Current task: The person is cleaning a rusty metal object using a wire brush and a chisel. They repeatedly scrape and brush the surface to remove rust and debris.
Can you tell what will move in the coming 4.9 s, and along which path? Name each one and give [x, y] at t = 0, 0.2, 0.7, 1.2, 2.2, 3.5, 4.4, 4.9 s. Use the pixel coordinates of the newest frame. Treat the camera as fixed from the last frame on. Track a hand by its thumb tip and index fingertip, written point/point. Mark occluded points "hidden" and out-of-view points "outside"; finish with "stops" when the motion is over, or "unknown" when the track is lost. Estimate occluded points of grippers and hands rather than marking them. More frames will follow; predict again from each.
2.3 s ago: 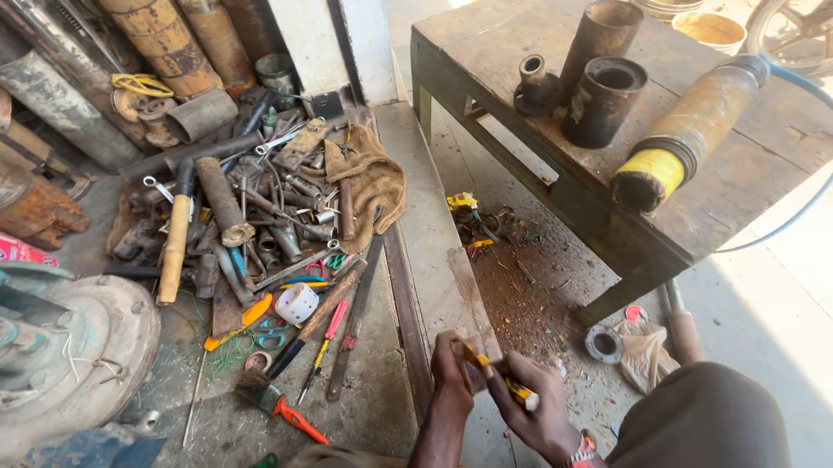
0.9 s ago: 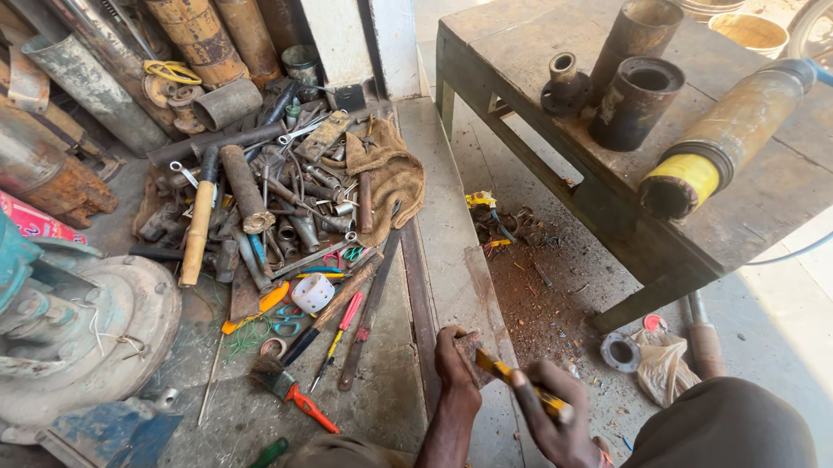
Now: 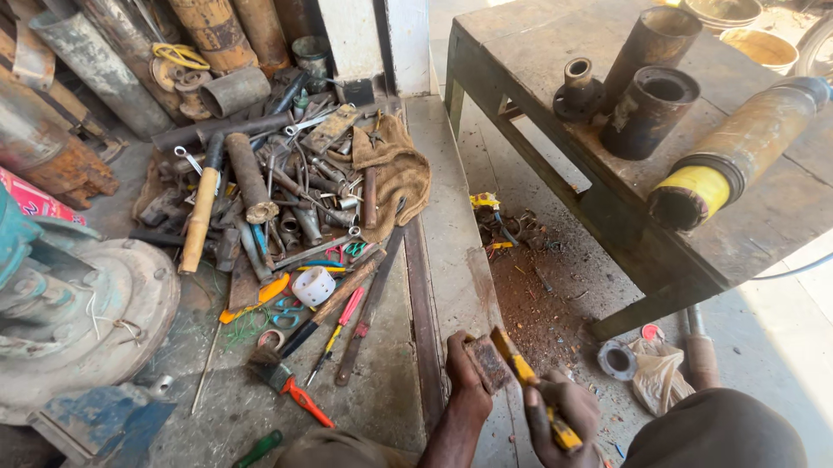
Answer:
rusty round metal part: [488, 363] [489, 362] [486, 363] [481, 359] [476, 339] [466, 354] stops
yellow chisel: [535, 387] [535, 390] [532, 386] [519, 378] [563, 379] [536, 383] [541, 366] [531, 374]
left hand: [458, 336]/[475, 340] [460, 334]/[475, 340] [453, 333]/[468, 334] [456, 337]/[467, 336] [446, 320]/[471, 324] [449, 341]/[441, 341] [440, 349]/[439, 344] [447, 347]/[441, 345]
right hand: [513, 383]/[517, 390] [525, 374]/[531, 382] [524, 374]/[527, 384] [516, 379]/[521, 385] [573, 386]/[562, 372] [536, 373]/[534, 375] [530, 376]/[528, 378] [530, 377]/[537, 371]

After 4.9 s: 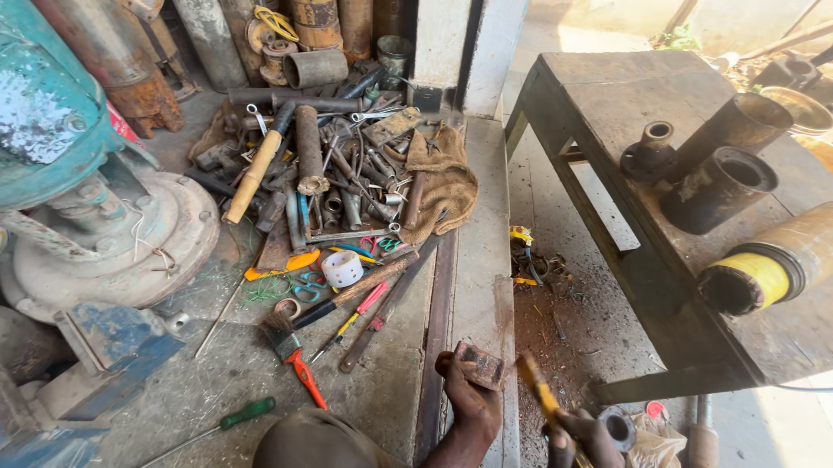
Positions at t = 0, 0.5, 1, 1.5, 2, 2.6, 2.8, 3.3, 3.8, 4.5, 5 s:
rusty round metal part: [479, 367] [479, 366] [471, 366] [478, 362] [484, 362] [478, 366] [480, 361] [497, 356] [500, 356] [510, 378] [516, 370]
yellow chisel: [551, 409] [548, 419] [530, 417] [532, 403] [556, 405] [532, 407] [575, 407] [608, 395] [595, 390] [577, 390] [565, 387]
left hand: [466, 360]/[459, 357] [456, 354]/[464, 349] [458, 354]/[460, 356] [461, 357]/[466, 354] [462, 357]/[464, 356] [466, 361]/[468, 353] [467, 357]/[468, 349] [471, 353]/[492, 306] [468, 353]/[514, 321] [470, 363]/[506, 342] [484, 341]/[494, 344]
right hand: [550, 412]/[556, 408] [548, 406]/[549, 406] [538, 418]/[538, 417] [543, 406]/[540, 407] [546, 407]/[549, 405] [550, 404]/[547, 411] [566, 411]/[560, 411] [624, 397]/[605, 388] [625, 392]/[595, 384] [578, 397]/[569, 381] [551, 399]/[549, 392]

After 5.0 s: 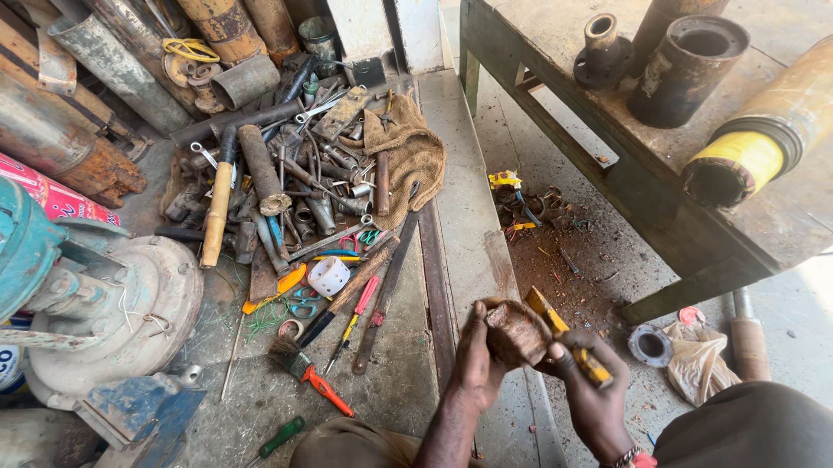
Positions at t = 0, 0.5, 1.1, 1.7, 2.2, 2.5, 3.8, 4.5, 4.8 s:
rusty round metal part: [517, 333] [530, 339] [528, 348] [516, 343] [522, 347] [527, 349] [528, 354] [522, 348] [526, 347]
yellow chisel: [569, 338] [575, 328] [591, 315] [568, 354] [604, 371] [605, 374] [591, 357] [587, 340] [604, 333]
left hand: [478, 313]/[493, 311] [486, 318]/[514, 319] [505, 329]/[527, 315] [482, 315]/[512, 314] [484, 320]/[512, 333] [490, 321]/[510, 337] [502, 313]/[522, 330] [487, 318]/[514, 323] [517, 346]/[523, 318]
right hand: [556, 354]/[554, 347] [567, 337]/[561, 319] [585, 331]/[582, 299] [567, 369]/[576, 349] [590, 369]/[606, 365] [589, 371]/[596, 360] [587, 357]/[583, 346] [583, 343]/[582, 324] [595, 335]/[595, 319]

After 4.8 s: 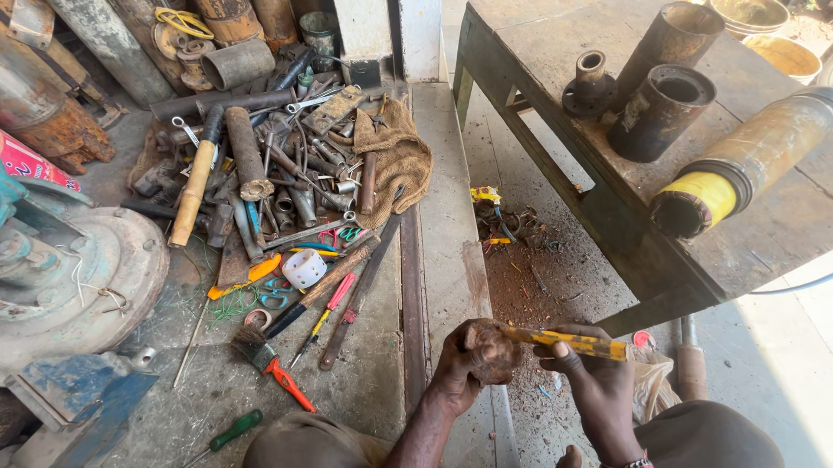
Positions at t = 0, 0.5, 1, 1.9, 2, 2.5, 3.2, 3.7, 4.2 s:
rusty round metal part: [493, 352] [482, 346] [484, 349] [478, 339] [480, 340] [485, 340] [474, 338] [479, 343] [482, 344]
yellow chisel: [566, 342] [554, 359] [549, 367] [555, 361] [594, 371] [578, 374] [540, 371] [573, 378] [585, 380]
left hand: [485, 350]/[492, 325] [480, 342]/[484, 319] [484, 348]/[486, 324] [491, 345]/[484, 317] [489, 349]/[480, 320] [494, 345]/[485, 319] [483, 352]/[475, 323] [480, 352]/[477, 325] [481, 349]/[485, 324]
right hand: [558, 343]/[558, 329] [542, 365]/[554, 353] [540, 369]/[554, 368] [546, 361]/[561, 360] [573, 349]/[583, 347] [557, 351]/[567, 349] [524, 367]/[542, 378] [547, 365]/[562, 367] [565, 376]/[577, 372]

